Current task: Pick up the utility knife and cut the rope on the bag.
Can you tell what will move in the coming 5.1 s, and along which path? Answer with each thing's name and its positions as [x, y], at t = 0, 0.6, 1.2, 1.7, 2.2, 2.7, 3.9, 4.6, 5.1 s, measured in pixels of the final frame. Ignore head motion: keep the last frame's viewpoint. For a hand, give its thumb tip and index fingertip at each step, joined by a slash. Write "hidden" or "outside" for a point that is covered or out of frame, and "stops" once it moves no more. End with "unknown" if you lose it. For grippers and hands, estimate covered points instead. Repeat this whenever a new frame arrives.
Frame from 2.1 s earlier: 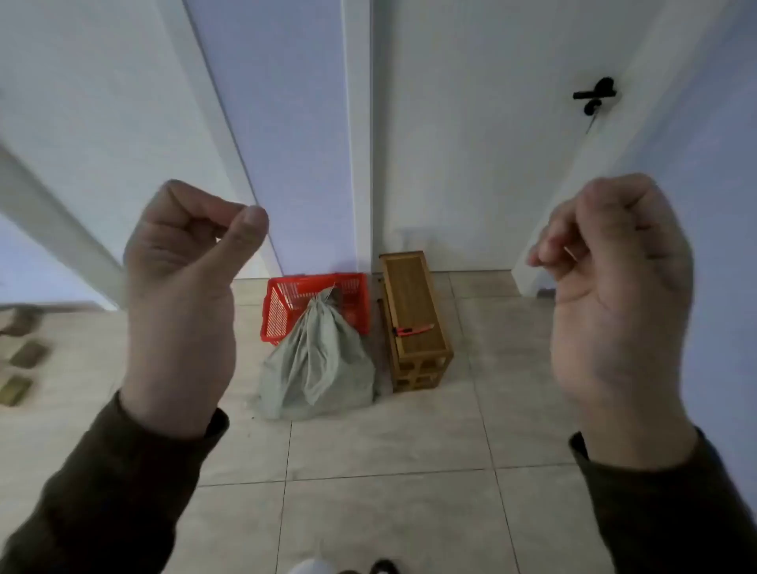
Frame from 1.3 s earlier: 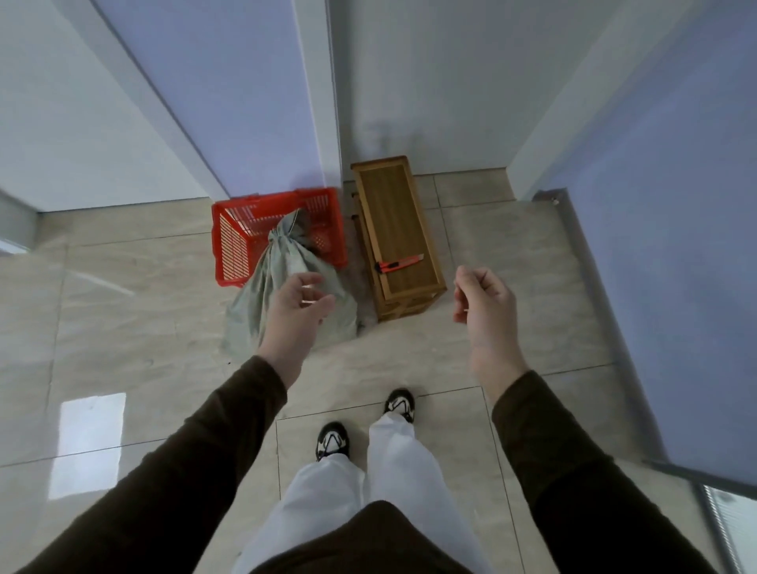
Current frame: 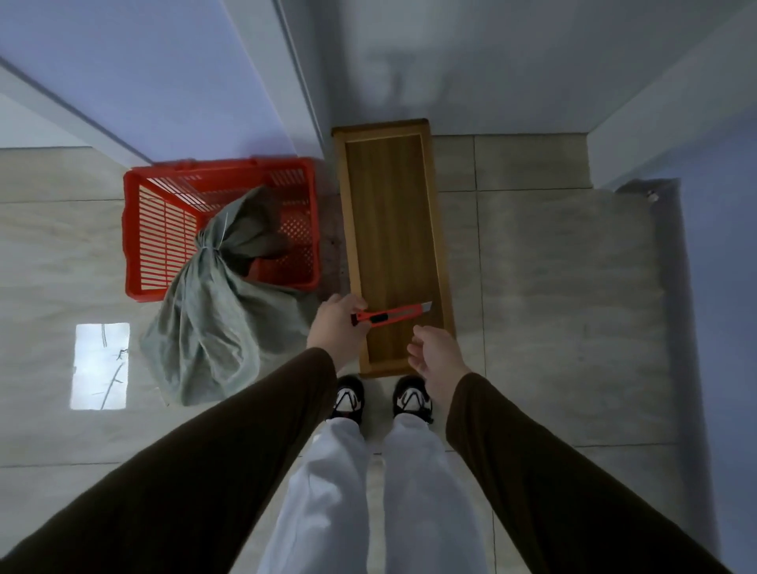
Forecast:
red utility knife: [390, 315] [401, 306] [341, 315] [249, 366] [244, 286] [246, 259] [136, 392] [134, 376] [120, 366]
gray-green woven sack: [222, 310] [222, 310] [222, 310] [222, 310] [222, 310] [241, 314] [113, 363] [158, 375] [157, 375]
white zip tie: [211, 247] [211, 247] [211, 247] [211, 247] [211, 247] [211, 247] [91, 393] [116, 362] [99, 337]
left hand: [365, 319]/[367, 307] [383, 311]/[393, 303] [325, 317]/[328, 309] [184, 392]/[186, 377] [139, 301]/[137, 294] [175, 274]/[176, 258] [66, 435]/[71, 418] [101, 391]/[113, 384] [92, 369]/[95, 360]
right hand: [415, 330]/[417, 331] [395, 314]/[392, 312] [328, 313]/[324, 307] [220, 358]/[211, 357] [201, 285]/[197, 288] [214, 261]/[216, 267] [82, 405]/[71, 411] [83, 397]/[93, 397] [89, 390]/[100, 379]

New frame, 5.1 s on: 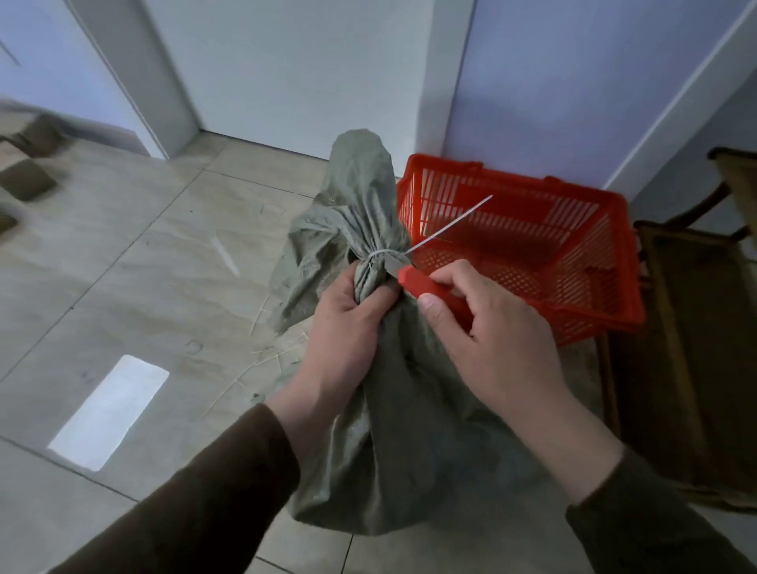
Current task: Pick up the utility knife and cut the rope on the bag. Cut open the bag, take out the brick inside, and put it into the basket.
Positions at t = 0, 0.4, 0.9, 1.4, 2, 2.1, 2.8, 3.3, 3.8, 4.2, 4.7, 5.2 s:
red utility knife: [435, 296] [435, 290] [447, 295] [454, 294] [491, 297] [491, 299] [503, 242] [485, 276] [520, 256] [568, 215] hidden hidden
gray-green woven sack: [384, 367] [387, 370] [391, 381] [406, 386] [409, 394] [407, 395] [405, 371] [408, 369] [417, 357] [433, 284] outside hidden
white zip tie: [408, 251] [411, 255] [418, 258] [439, 262] [433, 271] [433, 274] [461, 266] hidden hidden hidden hidden hidden
left hand: [393, 285]/[400, 274] [394, 284]/[401, 272] [399, 287]/[417, 279] [418, 288]/[430, 278] [425, 292]/[448, 293] [423, 296]/[445, 297] [416, 283]/[427, 263] [393, 253]/[429, 266] [377, 212]/[407, 237] [435, 236]/[445, 225] [493, 69]/[441, 21] unknown
right hand: [429, 292]/[432, 290] [428, 290]/[435, 284] [441, 293]/[445, 289] [443, 292]/[450, 278] [483, 290]/[488, 285] [479, 294]/[484, 289] [491, 250]/[481, 269] [436, 289]/[445, 255] [462, 268]/[469, 235] [518, 188]/[512, 178] unknown

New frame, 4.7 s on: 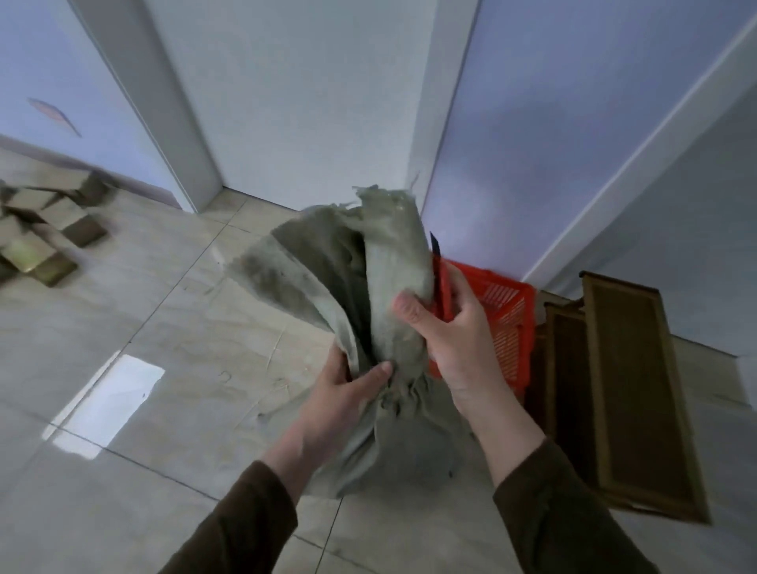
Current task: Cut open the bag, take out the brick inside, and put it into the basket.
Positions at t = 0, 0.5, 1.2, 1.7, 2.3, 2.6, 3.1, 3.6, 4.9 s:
red utility knife: [444, 293] [488, 372] [525, 306] [516, 306] [573, 249] [501, 334] [518, 321] [535, 319] [538, 339]
gray-green woven sack: [378, 349] [349, 338] [421, 346] [414, 344] [425, 337] [415, 336] [431, 335] [453, 336] [445, 330]
left hand: [390, 368]/[380, 333] [341, 262]/[363, 311] [456, 398]/[447, 366] [463, 337]/[477, 353] [460, 341]/[469, 344] [456, 348]/[480, 346] [498, 372]/[414, 305] [484, 363]/[464, 380] [478, 349]/[471, 306]
right hand: [394, 295]/[415, 258] [408, 372]/[416, 344] [491, 322]/[487, 319] [474, 321]/[471, 307] [545, 253]/[540, 259] [473, 366]/[482, 357] [505, 333]/[517, 337] [511, 338]/[521, 337] [535, 342]/[525, 313]

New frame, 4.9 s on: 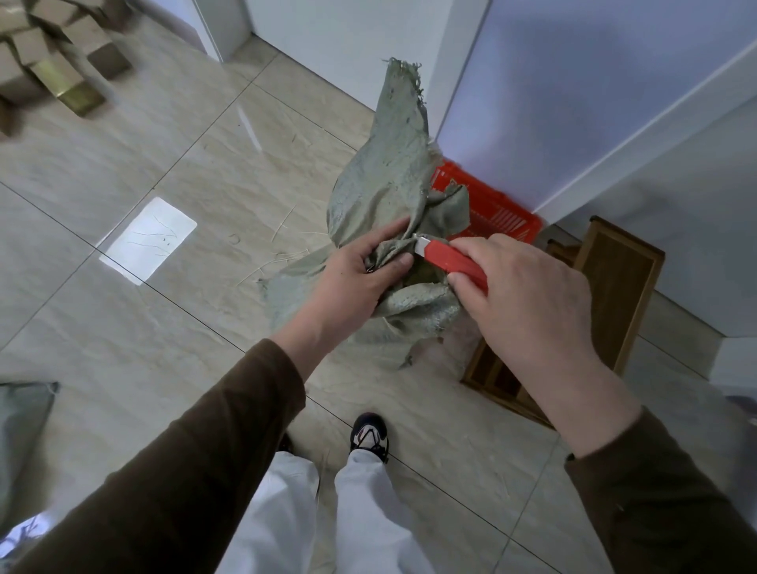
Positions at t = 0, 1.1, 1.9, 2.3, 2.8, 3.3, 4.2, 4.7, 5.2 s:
red utility knife: [455, 263] [476, 274] [471, 243] [479, 253] [429, 237] [432, 243] [436, 296] [435, 310] [436, 298]
gray-green woven sack: [384, 237] [400, 246] [405, 265] [401, 265] [389, 280] [380, 299] [383, 293] stops
left hand: [409, 260]/[413, 221] [421, 263]/[428, 260] [391, 257]/[399, 261] [358, 261]/[361, 254] [417, 308]/[387, 276] [355, 254]/[373, 250] [378, 261]/[393, 269] [390, 263]/[395, 265] [401, 271]/[408, 279]
right hand: [449, 264]/[455, 238] [458, 277]/[468, 253] [437, 246]/[448, 272] [448, 278]/[472, 269] [384, 251]/[392, 249] [385, 263]/[397, 256] [428, 299]/[441, 295] [445, 314]/[440, 299] [447, 310]/[445, 262]

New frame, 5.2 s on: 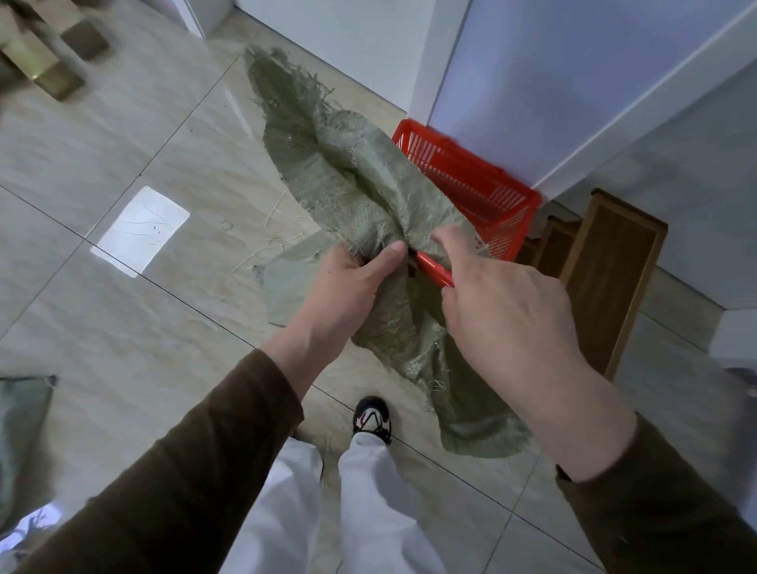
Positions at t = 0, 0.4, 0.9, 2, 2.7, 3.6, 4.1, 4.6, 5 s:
red utility knife: [435, 271] [438, 272] [449, 264] [493, 249] [446, 201] [430, 276] [408, 262] [422, 255] [435, 273]
gray-green woven sack: [384, 272] [390, 258] [409, 285] [396, 319] [410, 309] [400, 305] [390, 312] [400, 328] [409, 332]
left hand: [398, 244]/[406, 253] [411, 267]/[417, 261] [388, 258]/[396, 252] [361, 245]/[297, 179] [353, 248]/[355, 201] [377, 216]/[391, 229] [384, 224]/[398, 241] [381, 216]/[405, 236] [379, 217]/[394, 240]
right hand: [448, 283]/[444, 233] [433, 275]/[419, 239] [449, 255]/[447, 251] [448, 240]/[454, 251] [415, 212]/[421, 203] [425, 282]/[436, 280] [414, 273]/[418, 253] [412, 253]/[408, 232] [432, 258]/[424, 254]

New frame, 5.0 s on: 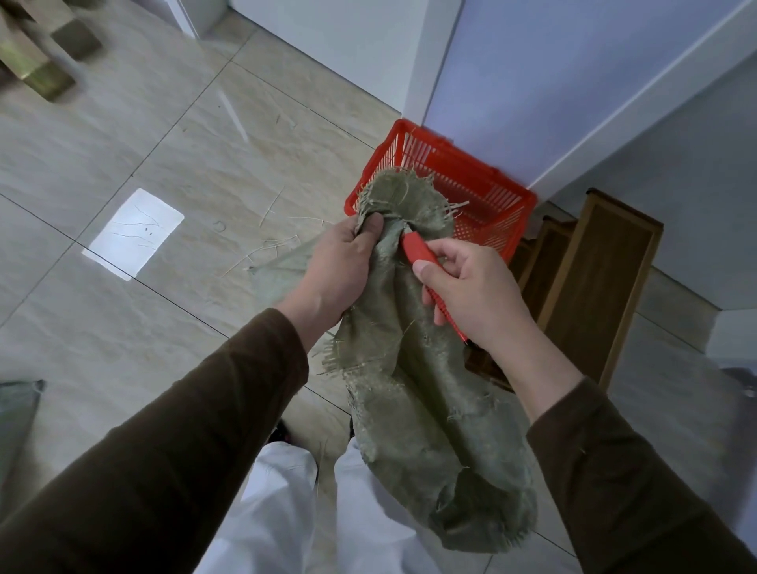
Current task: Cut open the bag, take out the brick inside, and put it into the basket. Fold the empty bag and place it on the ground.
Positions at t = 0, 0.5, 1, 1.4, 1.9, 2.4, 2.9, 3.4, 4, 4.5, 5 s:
red utility knife: [428, 270] [461, 241] [466, 189] [527, 206] [456, 317] [449, 228] [436, 160] hidden outside hidden outside
gray-green woven sack: [402, 331] [405, 330] [413, 314] [408, 295] [368, 250] [381, 256] [375, 200] [385, 47] [323, 332] [511, 271] [573, 292]
left hand: [371, 213]/[387, 237] [364, 218]/[390, 242] [389, 257]/[387, 222] [343, 178]/[351, 174] [323, 171]/[339, 165] [382, 250]/[376, 226] [389, 67]/[397, 38] [491, 229]/[414, 115] unknown
right hand: [425, 255]/[417, 250] [404, 226]/[428, 225] [424, 192]/[429, 198] [480, 204]/[478, 209] [412, 304]/[416, 276] [392, 214]/[407, 213] [347, 200]/[384, 133] unknown

